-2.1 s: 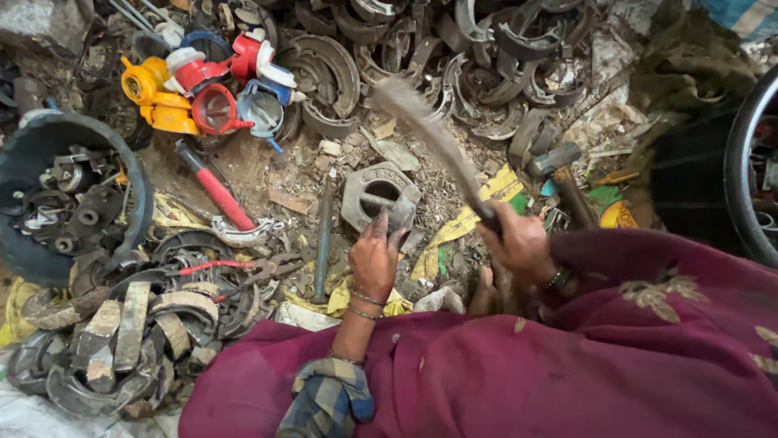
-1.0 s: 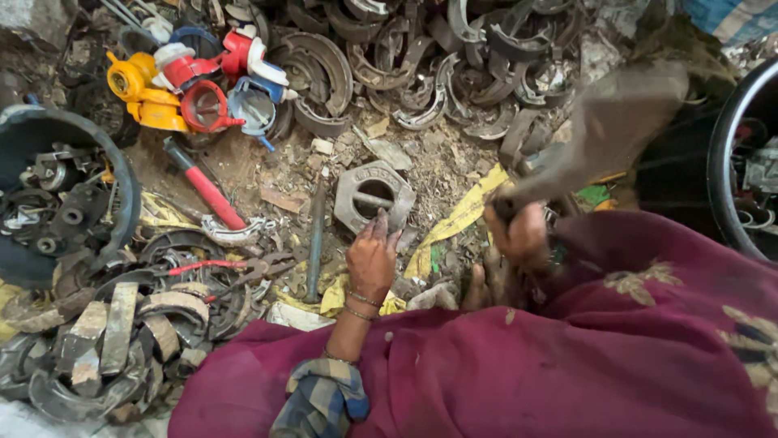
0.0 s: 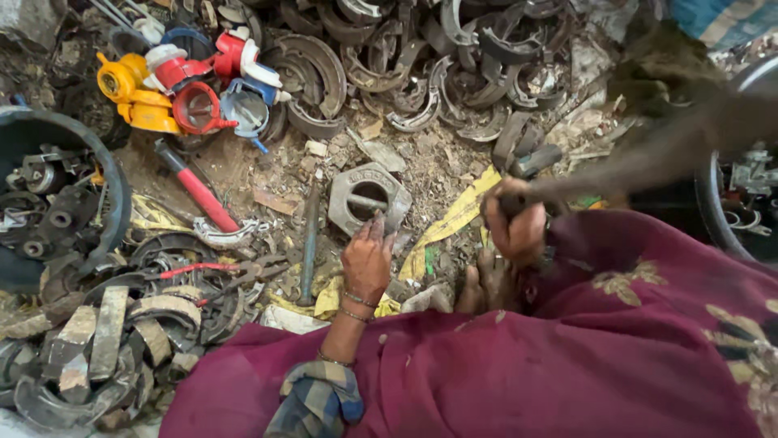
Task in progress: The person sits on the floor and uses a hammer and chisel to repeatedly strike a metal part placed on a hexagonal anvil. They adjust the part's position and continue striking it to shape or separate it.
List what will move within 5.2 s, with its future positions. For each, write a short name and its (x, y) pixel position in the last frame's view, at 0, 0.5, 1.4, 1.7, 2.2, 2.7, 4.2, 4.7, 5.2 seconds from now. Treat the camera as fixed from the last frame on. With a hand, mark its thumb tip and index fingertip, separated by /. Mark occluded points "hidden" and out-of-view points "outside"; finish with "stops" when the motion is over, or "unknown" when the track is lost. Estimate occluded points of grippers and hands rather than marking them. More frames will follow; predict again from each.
long machete-like cleaver: (626, 164) (630, 164) (412, 134) (406, 193) (404, 195) (407, 195) (407, 194) (417, 201) (421, 201)
left hand: (392, 233)/(379, 211) (392, 233)/(377, 210) (392, 234)/(377, 210) (392, 237)/(378, 213) (391, 235)/(378, 213) (392, 237)/(378, 212) (390, 223)/(355, 196) (266, 222)/(319, 177) (262, 222)/(309, 177)
right hand: (491, 201)/(499, 194) (485, 204)/(489, 202) (469, 218)/(471, 203) (456, 231)/(463, 223) (456, 236)/(463, 230) (457, 234)/(467, 231) (467, 239)/(467, 231) (463, 248)/(472, 239) (464, 251)/(472, 239)

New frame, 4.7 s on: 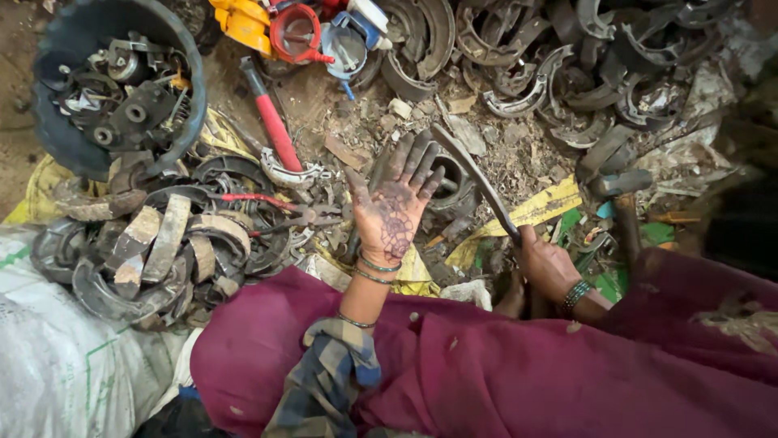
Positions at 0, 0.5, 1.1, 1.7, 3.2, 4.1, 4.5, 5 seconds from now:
long machete-like cleaver: (483, 185) (486, 186) (485, 176) (486, 166) (486, 153) (477, 175) (572, 156) (567, 154)
left hand: (346, 168)/(409, 135) (340, 166)/(399, 132) (458, 217)/(454, 187) stops
right hand: (517, 246)/(528, 239) (517, 249)/(529, 240) (519, 246)/(528, 228) (521, 229)/(530, 221) (526, 224)/(536, 214) (523, 227)/(533, 223) (543, 212)/(551, 211) (542, 216)/(549, 209)

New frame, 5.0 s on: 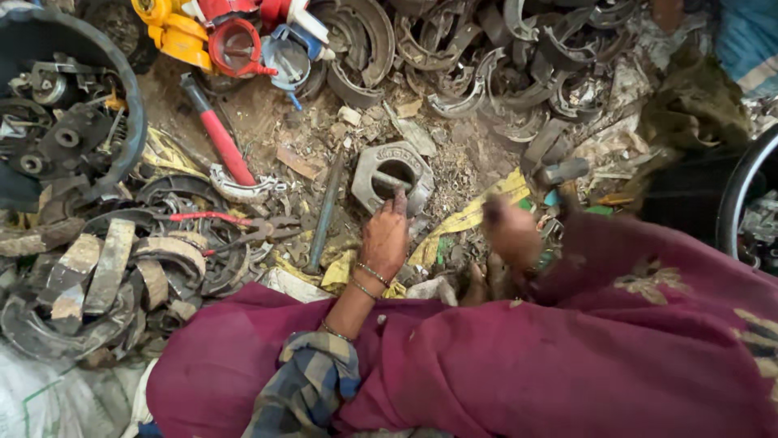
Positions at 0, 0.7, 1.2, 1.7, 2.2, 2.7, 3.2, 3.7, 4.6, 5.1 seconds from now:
long machete-like cleaver: (498, 152) (442, 145) (437, 152) (432, 145) (440, 138) (433, 168) (456, 190) (458, 186) (457, 180) (466, 175)
small grey metal part: (416, 198) (413, 203) (415, 201) (412, 201) (412, 198) (415, 200) (407, 196) (405, 182) (395, 171) (400, 173)
left hand: (404, 224)/(396, 187) (395, 227)/(393, 189) (400, 225)/(397, 191) (396, 226)/(394, 190) (394, 227)/(391, 190) (405, 223)/(397, 193) (414, 215)/(395, 189) (393, 192)/(393, 196) (379, 178)/(384, 168) (407, 185)/(401, 168)
right hand: (484, 211)/(489, 203) (477, 211)/(487, 204) (475, 217)/(485, 212) (476, 215)/(484, 204) (476, 216)/(488, 208) (470, 232)/(482, 223) (470, 248)/(478, 232) (470, 245)/(477, 232) (469, 240)/(480, 225) (474, 233)/(480, 223)

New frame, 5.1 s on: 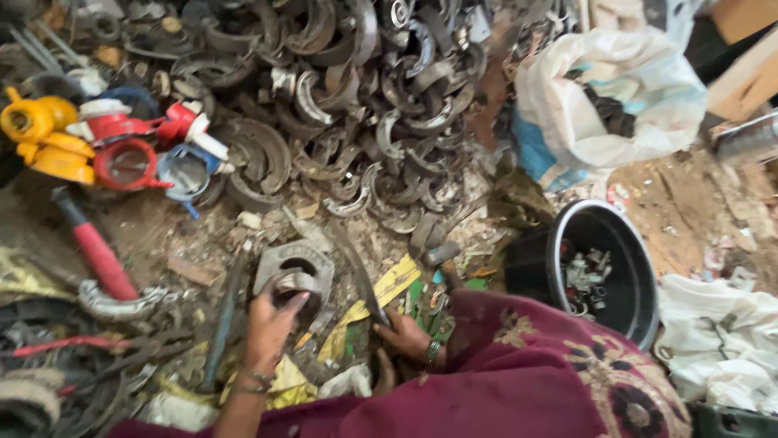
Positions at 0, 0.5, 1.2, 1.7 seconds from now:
long machete-like cleaver: (361, 274) (352, 283) (342, 291) (344, 287)
small grey metal part: (297, 286) (285, 300) (277, 283) (293, 276)
left hand: (306, 297)/(297, 281) (291, 305)/(280, 290) (262, 301)/(261, 292) (281, 287)/(283, 289)
right hand: (378, 327)/(382, 316) (372, 338)/(377, 327) stops

